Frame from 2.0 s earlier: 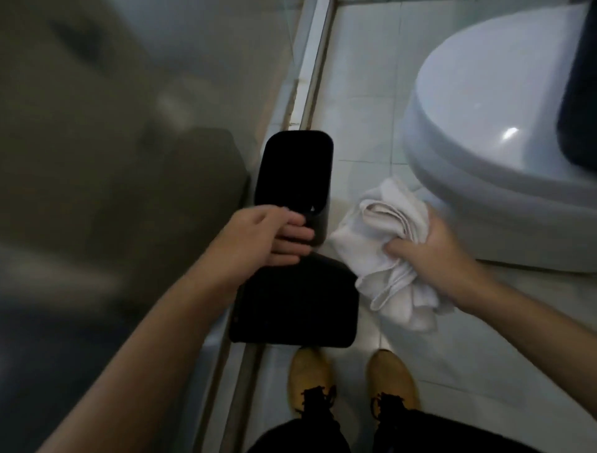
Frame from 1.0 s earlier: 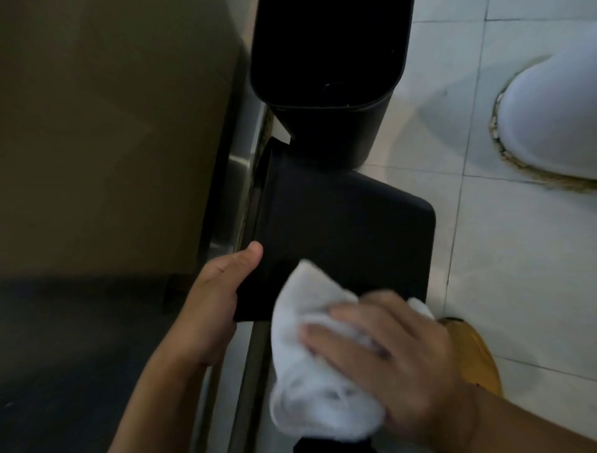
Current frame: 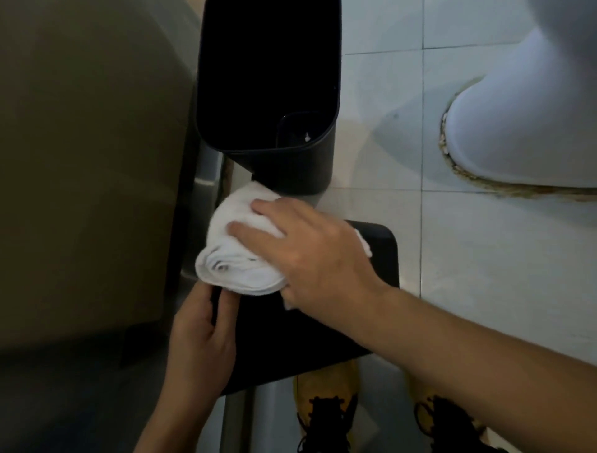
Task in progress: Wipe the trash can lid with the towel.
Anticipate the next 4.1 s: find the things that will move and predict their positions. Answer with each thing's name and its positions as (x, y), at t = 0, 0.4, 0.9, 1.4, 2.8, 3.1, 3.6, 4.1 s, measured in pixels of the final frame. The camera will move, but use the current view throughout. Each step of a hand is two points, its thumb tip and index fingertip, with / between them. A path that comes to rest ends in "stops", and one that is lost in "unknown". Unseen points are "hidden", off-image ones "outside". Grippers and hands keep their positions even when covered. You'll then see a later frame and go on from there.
black plastic trash bin: (294, 313) (304, 291) (298, 294) (292, 319) (307, 294) (310, 267) (344, 235) (301, 288)
crumpled white towel: (247, 245) (440, 247) (337, 227) (276, 262) (420, 285) (422, 268) (317, 323) (282, 227)
left hand: (234, 282)/(249, 275) (233, 277)/(246, 289) (232, 282)/(245, 298) (234, 282)/(243, 299) (238, 198)/(251, 230) (238, 245)/(273, 253) (246, 274)/(268, 299) (245, 271)/(264, 291)
right hand: (266, 264)/(245, 222) (460, 258)/(442, 219) (357, 235)/(338, 210) (305, 267)/(278, 230) (424, 282)/(413, 254) (411, 262)/(420, 229) (301, 327)/(292, 291) (301, 241)/(286, 189)

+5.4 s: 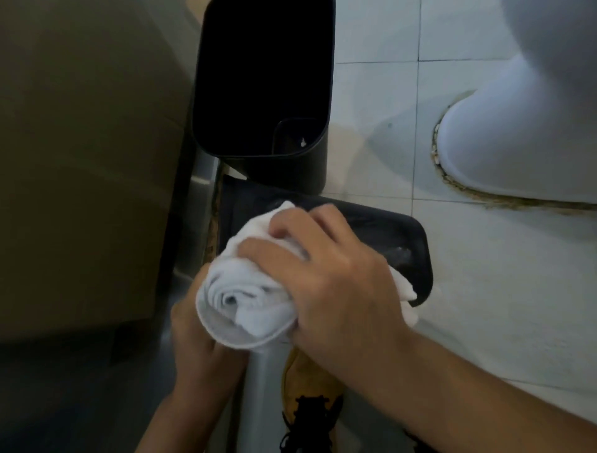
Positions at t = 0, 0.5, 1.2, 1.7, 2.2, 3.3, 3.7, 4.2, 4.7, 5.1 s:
black plastic trash bin: (359, 229) (318, 262) (321, 261) (311, 264) (283, 272) (364, 252) (357, 246) (321, 262) (319, 261) (355, 224)
crumpled white towel: (257, 285) (411, 237) (417, 236) (386, 226) (399, 249) (279, 264) (263, 267) (455, 254) (433, 270) (298, 272)
left hand: (244, 277)/(246, 262) (232, 275)/(264, 280) (238, 266)/(253, 296) (233, 275)/(245, 318) (229, 275)/(234, 321) (230, 247)/(268, 259) (227, 257)/(256, 278) (238, 242)/(255, 281) (232, 241)/(251, 275) (239, 203)/(258, 235)
right hand: (263, 279)/(250, 242) (429, 247)/(416, 210) (439, 246)/(428, 210) (408, 237)/(401, 201) (377, 226)/(377, 180) (268, 248)/(264, 210) (244, 271)/(238, 228) (461, 219)/(464, 205) (424, 246)/(423, 222) (286, 285)/(281, 238)

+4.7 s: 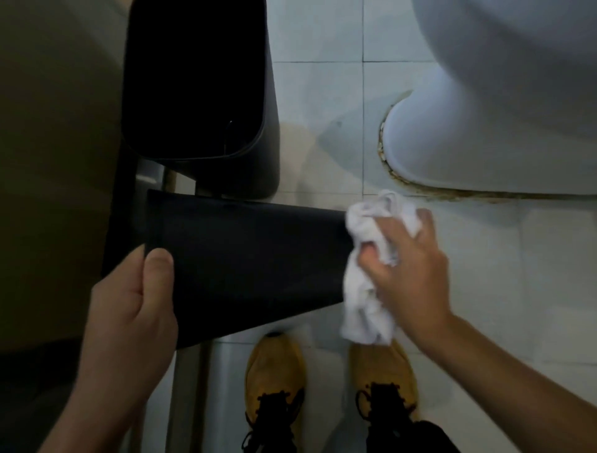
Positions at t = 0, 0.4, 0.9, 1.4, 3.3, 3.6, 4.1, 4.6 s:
black plastic trash bin: (259, 262) (290, 223) (253, 247) (254, 229) (243, 313) (262, 305) (255, 310) (230, 315)
crumpled white towel: (373, 262) (230, 274) (431, 270) (260, 274) (297, 298) (414, 265) (338, 296) (293, 309)
left hand: (163, 247)/(189, 281) (169, 208)/(189, 240) (168, 191)/(175, 232) (167, 189)/(181, 233) (173, 331)/(198, 335) (180, 319)/(201, 338) (184, 335)/(199, 349) (191, 313)/(209, 289)
right hand: (364, 240)/(364, 217) (217, 288)/(211, 242) (423, 253)/(424, 238) (253, 296)/(247, 268) (270, 239)/(266, 225) (398, 224)/(395, 217) (320, 256)/(316, 240) (281, 304)/(259, 264)

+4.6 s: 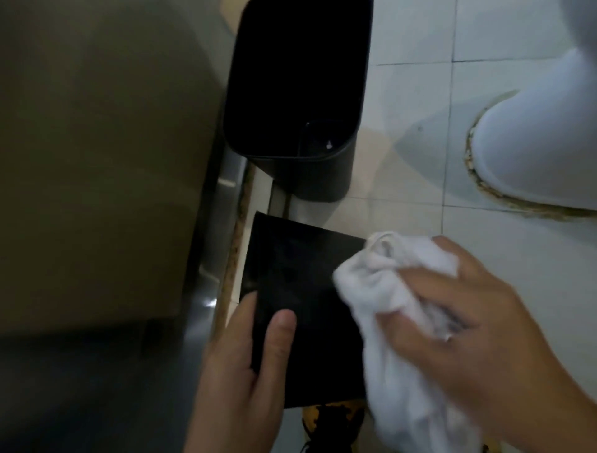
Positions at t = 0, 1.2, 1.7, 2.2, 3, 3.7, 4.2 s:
black plastic trash bin: (331, 322) (329, 337) (339, 302) (343, 301) (359, 301) (361, 331) (330, 343)
crumpled white towel: (401, 327) (321, 279) (326, 341) (394, 350) (531, 361) (556, 371) (592, 409)
left hand: (294, 315)/(308, 292) (284, 369)/(281, 346) (272, 369)/(291, 336) (308, 351)/(304, 308) (288, 222)/(324, 241) (320, 306)/(327, 335) (321, 392)/(329, 414)
right hand: (385, 319)/(365, 273) (284, 231)/(296, 240) (296, 334)/(291, 299) (378, 382)/(359, 339) (516, 316)/(511, 293) (546, 321)/(548, 305) (578, 303)/(567, 294)

